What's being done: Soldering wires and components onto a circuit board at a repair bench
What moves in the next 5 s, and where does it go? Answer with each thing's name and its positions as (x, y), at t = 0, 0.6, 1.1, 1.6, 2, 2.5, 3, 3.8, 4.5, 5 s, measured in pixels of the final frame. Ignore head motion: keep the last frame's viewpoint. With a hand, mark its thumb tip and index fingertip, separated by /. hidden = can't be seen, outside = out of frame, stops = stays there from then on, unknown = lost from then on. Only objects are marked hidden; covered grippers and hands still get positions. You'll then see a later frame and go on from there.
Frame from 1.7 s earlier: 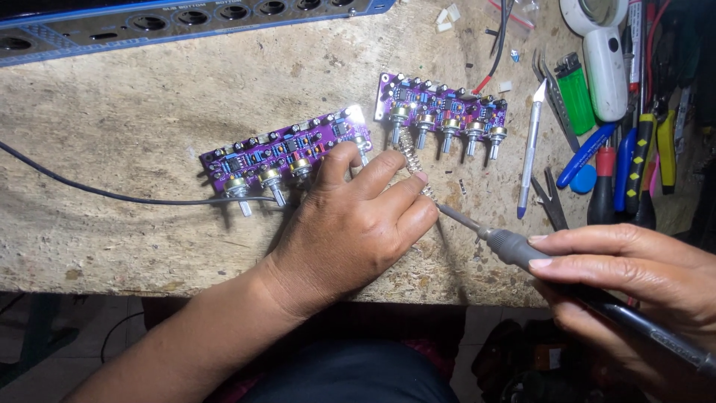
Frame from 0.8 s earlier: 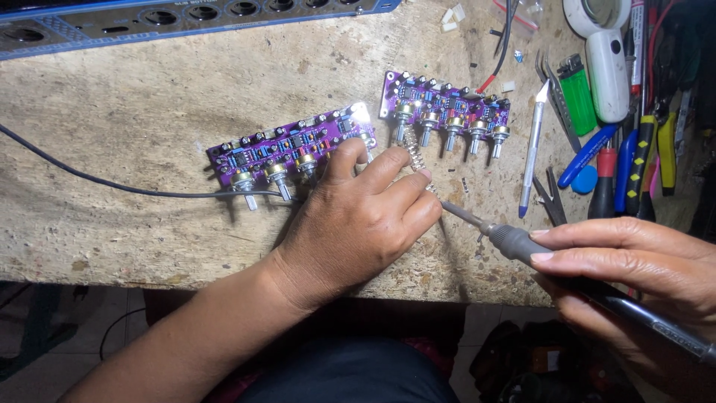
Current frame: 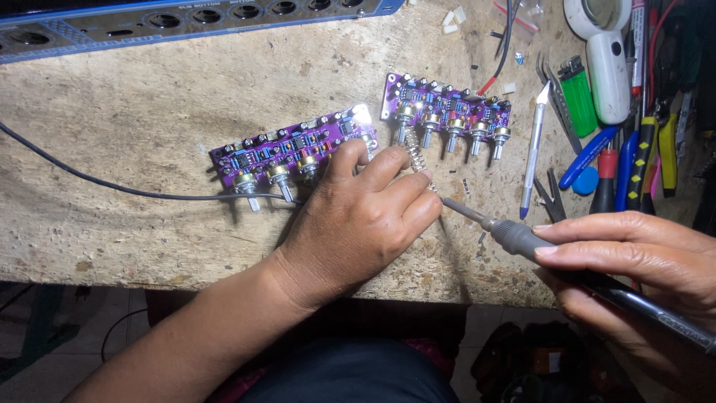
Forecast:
soldering iron with grey grip: (553, 257) (553, 256) (552, 258) (552, 259) (552, 259) (554, 258) (553, 254) (556, 245) (625, 264) (624, 295)
left hand: (431, 193)/(414, 211) (429, 191)/(415, 211) (428, 191)/(415, 212) (427, 191)/(413, 211) (426, 189)/(412, 211) (421, 185)/(410, 210) (422, 187)/(408, 211) (420, 185)/(405, 213) (421, 186)/(407, 213) (413, 202)/(424, 194)
right hand: (551, 285)/(537, 255) (548, 281)/(535, 253) (544, 286)/(534, 257) (543, 283)/(535, 256) (543, 283)/(532, 257) (544, 278)/(535, 253) (544, 273)/(530, 250) (544, 261)/(536, 240) (616, 302)/(633, 267) (603, 315)/(648, 297)

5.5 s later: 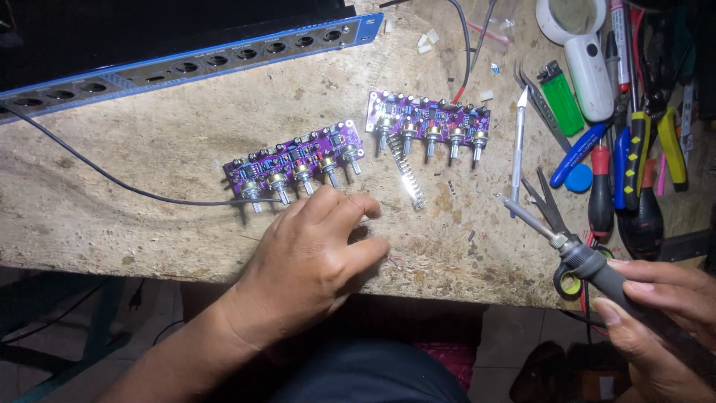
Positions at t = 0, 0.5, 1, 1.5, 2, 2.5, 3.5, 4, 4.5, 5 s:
soldering iron with grey grip: (615, 287) (612, 280) (608, 280) (615, 283) (615, 287) (594, 285) (532, 250) (543, 243) (531, 245) (527, 242)
left hand: (376, 257)/(383, 243) (400, 205)/(405, 196) (398, 223)/(428, 186) (384, 227)/(426, 201) (410, 213)/(408, 204) (398, 202)/(398, 199) (399, 201)/(394, 207) (397, 203)/(394, 209) (388, 208)/(390, 216) (390, 210)/(394, 215)
right hand: (599, 303)/(638, 290) (598, 297)/(630, 281) (595, 298)/(625, 278) (600, 298)/(631, 280) (599, 306)/(630, 285) (578, 311)/(606, 281) (528, 280)/(515, 244) (528, 262)/(528, 238) (530, 270)/(517, 240) (527, 272)/(513, 242)

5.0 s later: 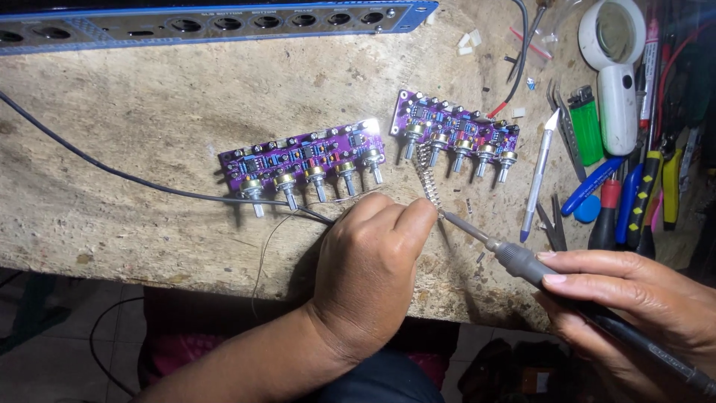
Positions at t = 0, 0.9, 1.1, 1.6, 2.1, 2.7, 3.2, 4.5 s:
soldering iron with grey grip: (553, 282) (557, 278) (558, 279) (558, 276) (558, 275) (560, 275) (557, 274) (581, 282)
right hand: (547, 312)/(539, 281) (548, 306)/(545, 278) (551, 308)/(548, 279) (551, 303)/(545, 275) (551, 300)/(545, 273) (555, 299)/(545, 271) (556, 307)/(543, 274) (572, 311)/(575, 282)

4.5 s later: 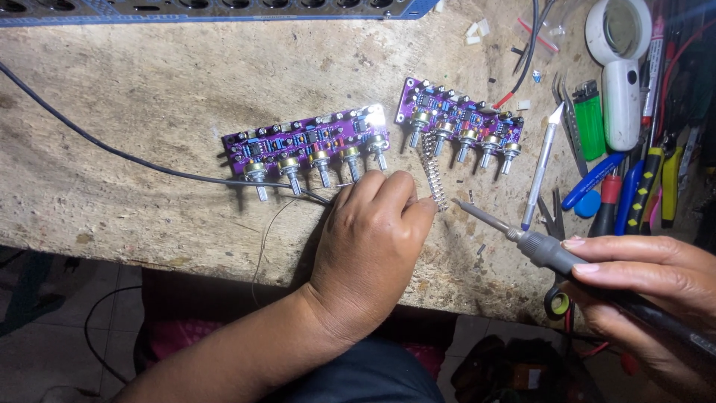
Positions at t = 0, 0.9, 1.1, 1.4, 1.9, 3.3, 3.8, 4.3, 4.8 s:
soldering iron with grey grip: (583, 272) (576, 255) (553, 217) (529, 204) (522, 201) (526, 209) (543, 224) (543, 237) (537, 226)
strip of metal connector terminals: (433, 174) (433, 174) (433, 174) (433, 174) (433, 174) (433, 177) (443, 195) (438, 188) (435, 186)
long black cable: (136, 161) (131, 157) (132, 157) (132, 158) (135, 159) (127, 149) (75, 133) (112, 143) (119, 155)
left hand: (416, 213)/(414, 226) (421, 215)/(426, 217) (428, 216)/(432, 213) (430, 218)/(430, 216) (432, 212)/(431, 209) (425, 219)/(456, 175) (437, 225)/(464, 191) (439, 228)/(477, 196) (435, 224)/(447, 195)
right hand: (572, 301)/(577, 272) (549, 281)/(582, 255) (479, 233)/(522, 228) (455, 222)/(496, 211) (451, 220)/(495, 210) (447, 227)/(500, 217) (454, 244)/(518, 234) (454, 239)/(516, 247) (450, 241)/(511, 238)

